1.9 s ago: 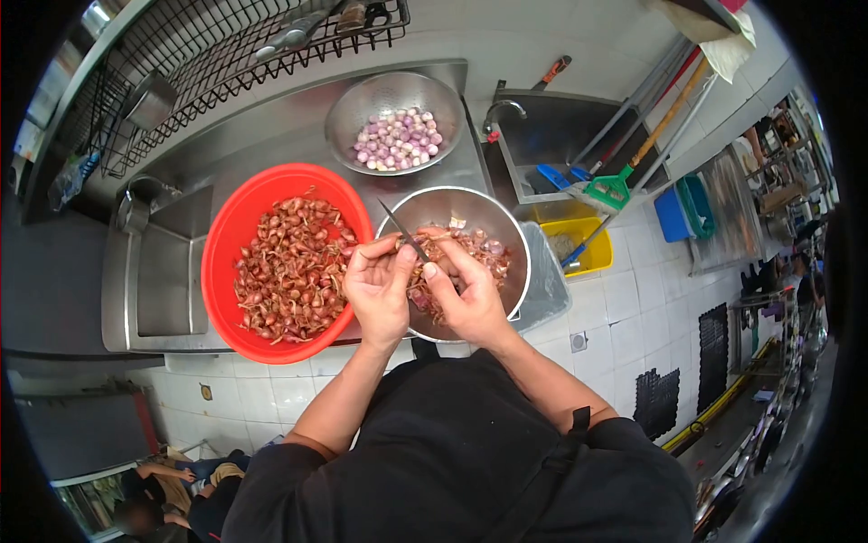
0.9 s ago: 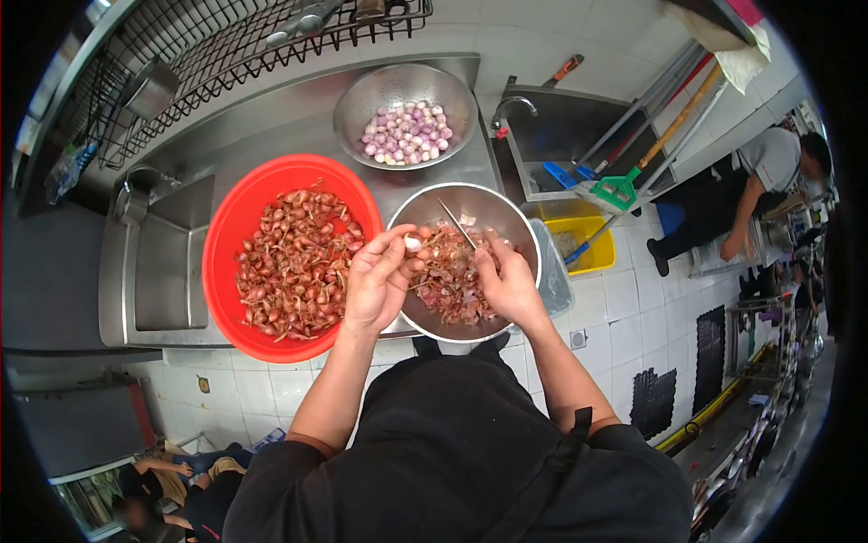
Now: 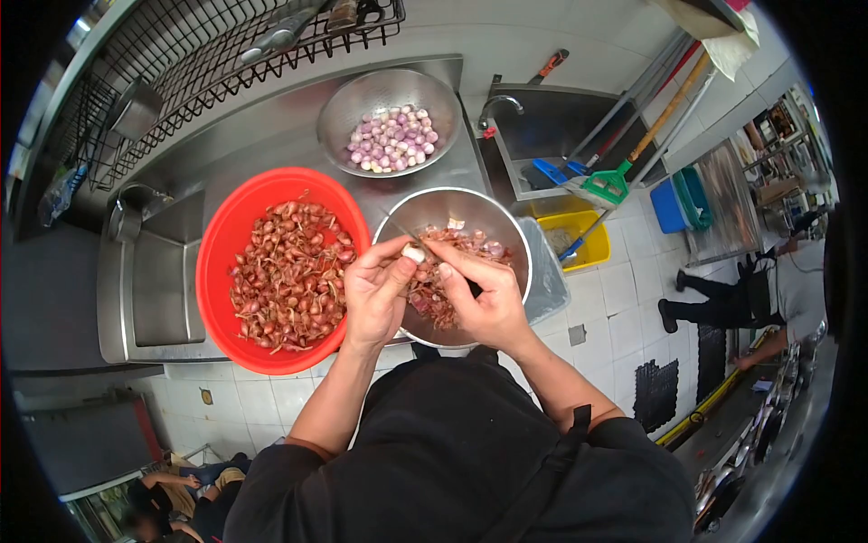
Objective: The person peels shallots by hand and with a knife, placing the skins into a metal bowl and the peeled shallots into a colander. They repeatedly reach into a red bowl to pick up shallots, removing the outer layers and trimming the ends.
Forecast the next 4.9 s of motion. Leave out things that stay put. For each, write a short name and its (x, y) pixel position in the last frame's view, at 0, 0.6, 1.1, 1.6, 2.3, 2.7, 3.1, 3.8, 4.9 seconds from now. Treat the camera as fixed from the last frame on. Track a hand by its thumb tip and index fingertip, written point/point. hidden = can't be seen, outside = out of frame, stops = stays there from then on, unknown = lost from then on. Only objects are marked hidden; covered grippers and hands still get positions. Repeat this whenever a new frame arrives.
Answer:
small black-handled knife: (422, 244) (424, 244) (422, 234) (412, 252) (407, 251) (417, 248) (464, 244) (455, 262) (483, 264)
left hand: (403, 258)/(404, 233) (406, 259)/(409, 231) (406, 256)/(403, 226) (402, 262)/(392, 238) (398, 258)/(397, 233) (398, 260)/(401, 232) (374, 222)/(389, 210) (306, 275)/(313, 265) (324, 273)/(325, 264)
right hand: (444, 265)/(432, 235) (439, 263)/(427, 236) (441, 259)/(433, 229) (431, 270)/(417, 239) (426, 273)/(415, 239) (431, 265)/(420, 236) (475, 245)/(472, 222) (464, 274)/(460, 268) (502, 274)/(492, 269)

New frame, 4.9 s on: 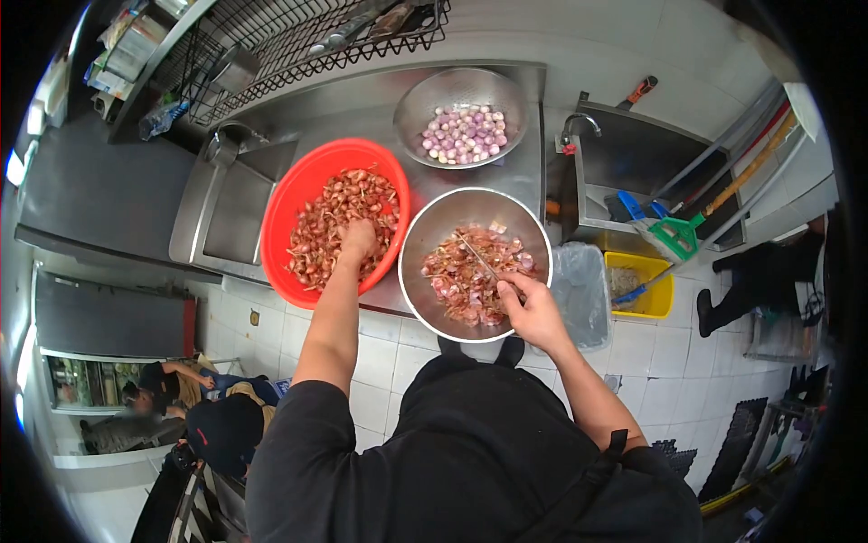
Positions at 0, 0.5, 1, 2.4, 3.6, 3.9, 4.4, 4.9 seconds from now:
small black-handled knife: (488, 267) (464, 262) (455, 259) (491, 239) (444, 230) (449, 237) (478, 248) (427, 249)
purple shallot: hidden hidden (351, 216) (434, 242) (437, 245) (443, 246) (429, 239) (426, 241)
left hand: (372, 238)/(376, 231) (376, 239)/(374, 230) (359, 220)/(355, 211) (423, 241)/(437, 223) (431, 246)/(427, 227) (438, 245)/(447, 232) (415, 229)/(434, 220) (428, 246)/(430, 219)
right hand: (502, 282)/(499, 275) (473, 272)/(475, 266) (458, 271)/(462, 265) (492, 256)/(493, 237) (449, 249)/(451, 231) (456, 251)/(454, 235) (482, 265)/(492, 246) (434, 269)/(436, 237)

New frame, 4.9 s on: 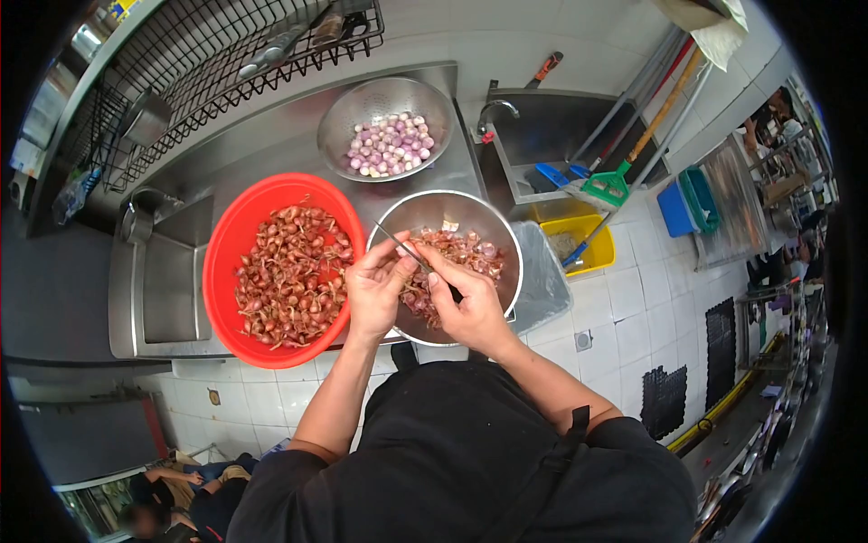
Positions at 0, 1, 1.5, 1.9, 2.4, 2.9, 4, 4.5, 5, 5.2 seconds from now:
small black-handled knife: (418, 258) (423, 235) (440, 224) (464, 224) (437, 250) (466, 236) (450, 255) (422, 270) (428, 256) (428, 245)
purple shallot: (407, 252) (408, 245) (406, 245) (401, 248) (406, 247) (395, 218) hidden hidden hidden hidden
large purple shallot: hidden hidden hidden hidden hidden hidden hidden (385, 257) (410, 259) (419, 255)
left hand: (411, 256)/(404, 229) (399, 250)/(401, 222) (395, 244)/(402, 222) (390, 244)/(400, 225) (397, 247)/(404, 226) (390, 223)/(389, 202) (312, 279)/(310, 275) (381, 258)/(377, 241) (423, 264)/(411, 245) (423, 262)/(409, 242)
right hand: (432, 276)/(422, 243) (440, 255)/(427, 234) (453, 244)/(447, 229) (471, 241)/(467, 225) (442, 272)/(435, 246) (469, 249)/(463, 232) (448, 270)/(451, 262) (435, 287)/(430, 254) (441, 275)/(436, 239) (441, 266)/(438, 237)

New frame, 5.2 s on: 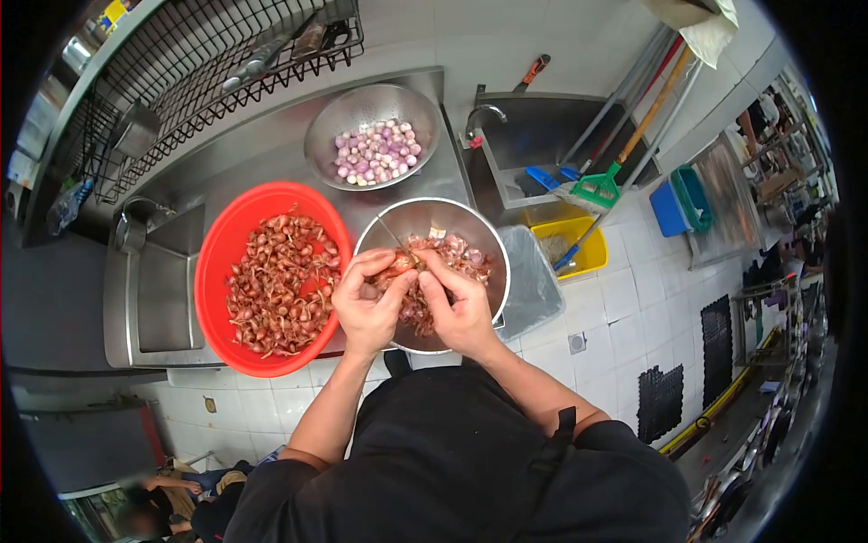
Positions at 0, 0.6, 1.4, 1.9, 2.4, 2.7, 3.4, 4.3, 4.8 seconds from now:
small black-handled knife: (410, 255) (416, 241) (402, 264) (407, 249) (430, 249) (441, 260) (416, 245) (399, 272) (399, 260)
large purple shallot: (401, 265) (404, 257) (394, 269) (398, 268) (394, 260) (381, 260) (389, 271) stops
left hand: (406, 271)/(391, 252) (391, 260)/(397, 237) (395, 267)/(386, 251) (395, 273)/(381, 250) (379, 258)/(391, 239) (362, 258)/(380, 240) (384, 276)/(390, 247) (393, 283)/(389, 255) (389, 272)/(390, 246)
right hand: (423, 276)/(420, 247) (435, 258)/(421, 243) (417, 283)/(420, 247) (422, 267)/(409, 275) (440, 256)/(432, 272) (455, 266)/(452, 262) (430, 270)/(420, 256) (415, 288)/(402, 259) (418, 276)/(404, 260)

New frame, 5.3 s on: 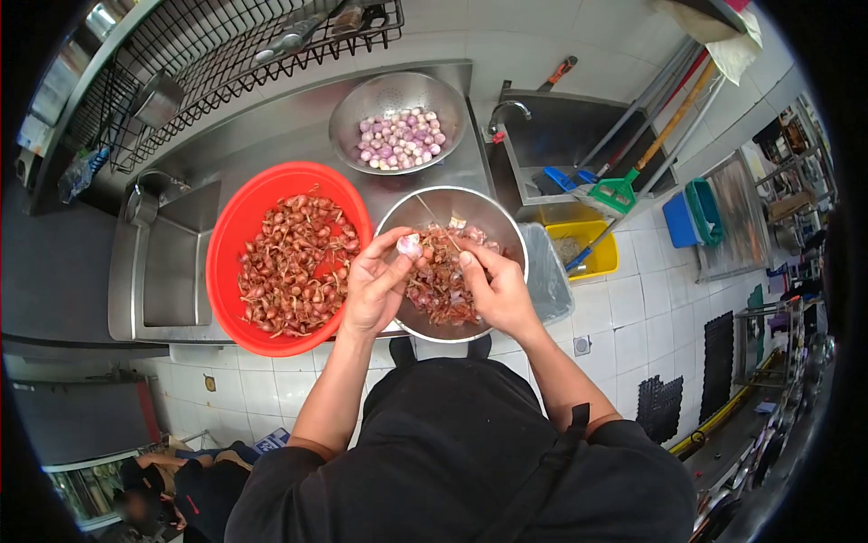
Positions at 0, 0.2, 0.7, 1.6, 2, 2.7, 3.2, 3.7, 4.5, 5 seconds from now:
small black-handled knife: (446, 236) (433, 252) (441, 235) (448, 229) (420, 249) (439, 257) (428, 258) (415, 259) (469, 257) (504, 233)
large purple shallot: (408, 246) (418, 253) (417, 251) (414, 250) (408, 252) (412, 247) (415, 239) (407, 248) (451, 259) (474, 243)
left hand: (404, 254)/(406, 224) (417, 263)/(413, 231) (410, 259)/(412, 228) (406, 251)/(407, 228) (410, 251)/(410, 232) (420, 247)/(416, 231) (410, 240)/(409, 216) (413, 257)/(401, 233) (461, 269)/(446, 254) (481, 251)/(465, 234)
right hand: (459, 263)/(458, 249) (442, 270)/(437, 240) (454, 254)/(442, 235) (458, 250)/(450, 227) (435, 268)/(428, 237) (447, 274)/(435, 240) (472, 246)/(464, 229) (435, 274)/(431, 236) (493, 270)/(476, 240) (524, 245)/(511, 220)

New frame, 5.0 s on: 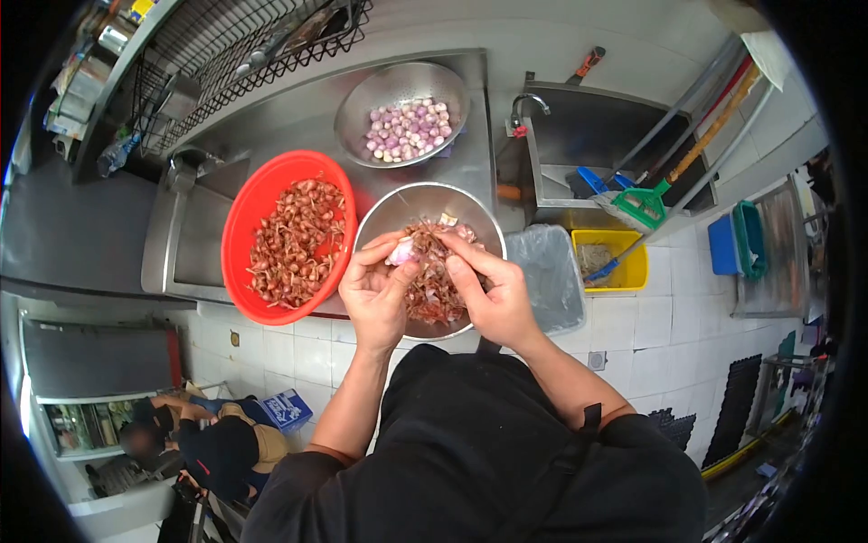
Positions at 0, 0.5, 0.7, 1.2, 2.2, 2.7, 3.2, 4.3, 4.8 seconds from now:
small black-handled knife: (431, 244) (384, 228) (403, 231) (420, 251) (381, 257) (391, 224) (364, 246) (409, 236) (365, 245)
large purple shallot: (403, 251) (363, 248) (344, 201) hidden hidden hidden hidden hidden hidden
small purple shallot: hidden hidden hidden hidden (373, 251) (366, 236) (354, 244) stops
left hand: (411, 260)/(392, 241) (368, 258)/(349, 239) (351, 204)/(337, 182) (296, 226)/(300, 222) (374, 253)/(371, 239) (355, 236)/(357, 214) (351, 242)/(353, 230) (337, 236)/(352, 220) (348, 247)/(354, 225)
right hand: (451, 260)/(444, 231) (398, 252)/(391, 228) (417, 237)/(418, 220) (416, 255)/(423, 237) (395, 276)/(392, 243) (401, 248)/(398, 234) (372, 266)/(381, 238) (411, 250)/(418, 237) (369, 258)/(367, 231)

